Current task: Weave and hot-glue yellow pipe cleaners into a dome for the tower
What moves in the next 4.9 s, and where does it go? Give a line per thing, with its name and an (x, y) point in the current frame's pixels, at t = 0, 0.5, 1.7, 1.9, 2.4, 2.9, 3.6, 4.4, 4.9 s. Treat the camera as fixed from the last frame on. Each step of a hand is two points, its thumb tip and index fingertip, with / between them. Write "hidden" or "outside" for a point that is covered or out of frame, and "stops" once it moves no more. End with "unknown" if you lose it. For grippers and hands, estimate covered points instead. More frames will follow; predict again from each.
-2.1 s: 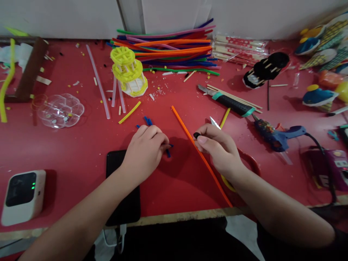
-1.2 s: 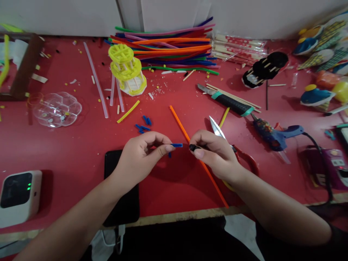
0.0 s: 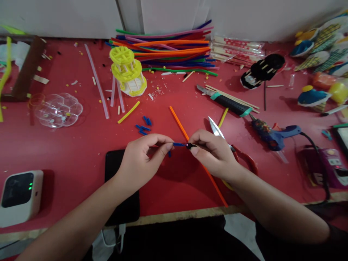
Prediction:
beige lighter with black top: (193, 147) (198, 140) (193, 145) (195, 140) (200, 138) (199, 139) (195, 146) stops
short blue pipe cleaner piece: (178, 145) (169, 135) (178, 142) (176, 141) (147, 131) hidden hidden hidden hidden
short blue pipe cleaner piece: (169, 154) (169, 154) (169, 154) (169, 154) (169, 154) (169, 154) (172, 137) (177, 144) (177, 144)
left hand: (171, 144)/(173, 145) (163, 138)/(164, 138) (169, 143)/(172, 142) (168, 143)/(172, 141) (143, 126)/(147, 126) (157, 141)/(163, 140) (165, 142)/(170, 136) (169, 146)/(164, 143) (169, 146)/(153, 146)
right hand: (189, 149)/(193, 154) (192, 140)/(196, 147) (187, 148)/(190, 151) (188, 142)/(192, 147) (193, 137)/(195, 143) (193, 138)/(195, 144) (186, 148)/(192, 151) (189, 151)/(195, 154) (189, 151)/(194, 154)

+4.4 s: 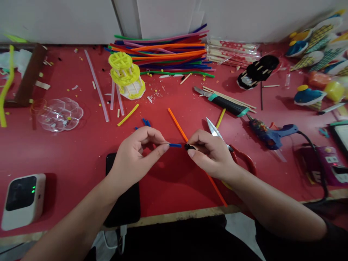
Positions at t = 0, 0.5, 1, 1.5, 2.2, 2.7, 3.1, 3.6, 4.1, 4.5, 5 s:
yellow pipe cleaner tower: (126, 76) (126, 76) (126, 76) (126, 76) (126, 76) (126, 74) (131, 77) (152, 125) (155, 126) (163, 131) (159, 139)
long orange pipe cleaner: (197, 157) (197, 157) (197, 157) (197, 157) (197, 157) (197, 157) (205, 152) (198, 179) (190, 193) (197, 193) (195, 193)
beige lighter with black top: (192, 148) (191, 148) (198, 136) (230, 110) (198, 107) (197, 111) stops
short blue pipe cleaner piece: (175, 146) (175, 145) (172, 141) (165, 144) (158, 145) (158, 145) (158, 145) hidden hidden hidden hidden
left hand: (168, 147)/(163, 144) (168, 147)/(153, 148) (163, 143)/(153, 144) (159, 142)/(166, 143) (140, 123)/(149, 116) (143, 94)/(109, 54) (151, 98)/(116, 66) (173, 148)/(150, 115) (175, 154)/(150, 114) (174, 159)/(155, 111) (175, 163)/(156, 120)
right hand: (187, 152)/(193, 154) (188, 151)/(192, 154) (193, 133)/(196, 140) (217, 115)/(220, 106) (193, 108)/(197, 112) (173, 126)/(175, 126) (183, 115)/(179, 113) (201, 127)/(179, 143) (177, 144)/(174, 148) (184, 139)/(181, 143) (178, 151)/(176, 148)

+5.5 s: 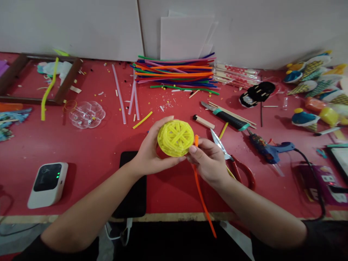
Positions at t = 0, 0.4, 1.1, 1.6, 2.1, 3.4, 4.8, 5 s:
yellow pipe cleaner tower: (176, 138) (173, 136) (181, 135) (175, 133) (177, 130) (177, 133) (173, 137) (173, 137)
left hand: (184, 162)/(174, 120) (183, 160)/(166, 121) (183, 157)/(170, 121) (183, 156)/(169, 120) (180, 154)/(171, 120) (182, 154)/(173, 119) (181, 154)/(178, 123) (181, 153)/(178, 123)
right hand: (188, 149)/(187, 148) (183, 153)/(182, 148) (194, 146)/(195, 148) (191, 152)/(185, 149) (193, 144)/(194, 149) (190, 143)/(192, 148) (182, 154)/(187, 157) (181, 154)/(186, 157)

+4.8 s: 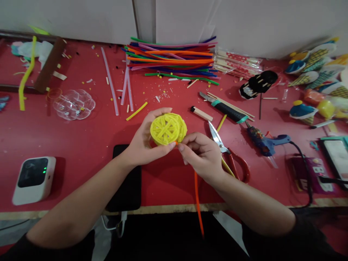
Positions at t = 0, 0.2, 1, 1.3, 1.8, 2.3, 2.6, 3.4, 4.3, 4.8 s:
yellow pipe cleaner tower: (168, 130) (168, 130) (166, 129) (165, 127) (177, 100) (184, 108) stops
long orange pipe cleaner: (196, 183) (196, 184) (196, 184) (197, 184) (208, 175) (207, 177) (205, 176) (144, 184) stops
scissors with yellow and red handles: (224, 149) (224, 149) (224, 149) (224, 149) (224, 149) (224, 149) (224, 149) (223, 148) (217, 171) (207, 180)
left hand: (176, 147)/(173, 114) (176, 147)/(173, 114) (174, 146)/(171, 113) (175, 146)/(170, 112) (186, 123)/(175, 81) (181, 136)/(173, 95) (173, 141)/(169, 124) (159, 120)/(157, 122) (172, 146)/(167, 144) (174, 149)/(170, 147)
right hand: (177, 148)/(182, 150) (176, 147)/(181, 151) (177, 147)/(181, 150) (176, 148)/(181, 150) (207, 133)/(211, 137) (206, 134)/(210, 137) (204, 134)/(206, 136) (216, 153)/(216, 152) (210, 183)/(224, 188) (198, 190)/(217, 199)

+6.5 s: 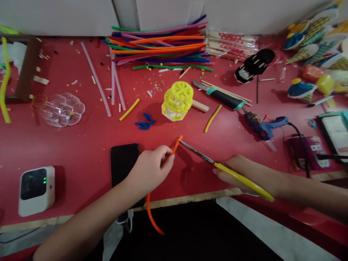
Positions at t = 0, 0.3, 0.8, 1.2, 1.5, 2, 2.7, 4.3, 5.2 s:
long orange pipe cleaner: (150, 185) (150, 184) (142, 189) (146, 191) (147, 190) (147, 190) (145, 191) (147, 189) (152, 187)
scissors with yellow and red handles: (212, 162) (212, 162) (210, 171) (208, 170) (208, 171) (208, 171) (209, 162) (206, 170) (208, 161)
left hand: (173, 157)/(171, 161) (169, 155)/(167, 160) (169, 152)/(171, 152) (167, 152)/(172, 149) (168, 151)/(171, 149) (168, 151)/(170, 151) (167, 152)/(167, 156) (166, 149)/(166, 153) (166, 151)/(166, 152)
right hand: (211, 175)/(231, 184) (213, 176)/(230, 184) (211, 186)/(227, 191) (204, 182)/(222, 190) (203, 183)/(223, 190) (204, 183)/(224, 191) (208, 177)/(228, 183) (199, 182)/(222, 192) unknown

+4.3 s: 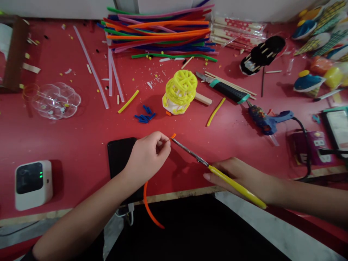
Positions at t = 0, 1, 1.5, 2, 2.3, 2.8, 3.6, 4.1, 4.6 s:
yellow pipe cleaner tower: (180, 92) (180, 92) (180, 92) (180, 92) (180, 92) (180, 92) (179, 93) (165, 63) (165, 63)
long orange pipe cleaner: (146, 183) (151, 181) (152, 176) (150, 167) (152, 172) (157, 176) (168, 178) (171, 176) (170, 182)
scissors with yellow and red handles: (207, 165) (209, 155) (210, 151) stops
small orange pipe cleaner snippet: hidden hidden (180, 112) (180, 112) (181, 113) (162, 126) (168, 133) (168, 131) (172, 140)
left hand: (166, 143)/(167, 147) (166, 145)/(166, 147) (165, 135)/(164, 133) (159, 125)/(156, 126) (160, 129)/(155, 129) (166, 130)/(160, 132) (174, 137)/(169, 138) (173, 135)/(169, 136) (180, 146)/(175, 146)

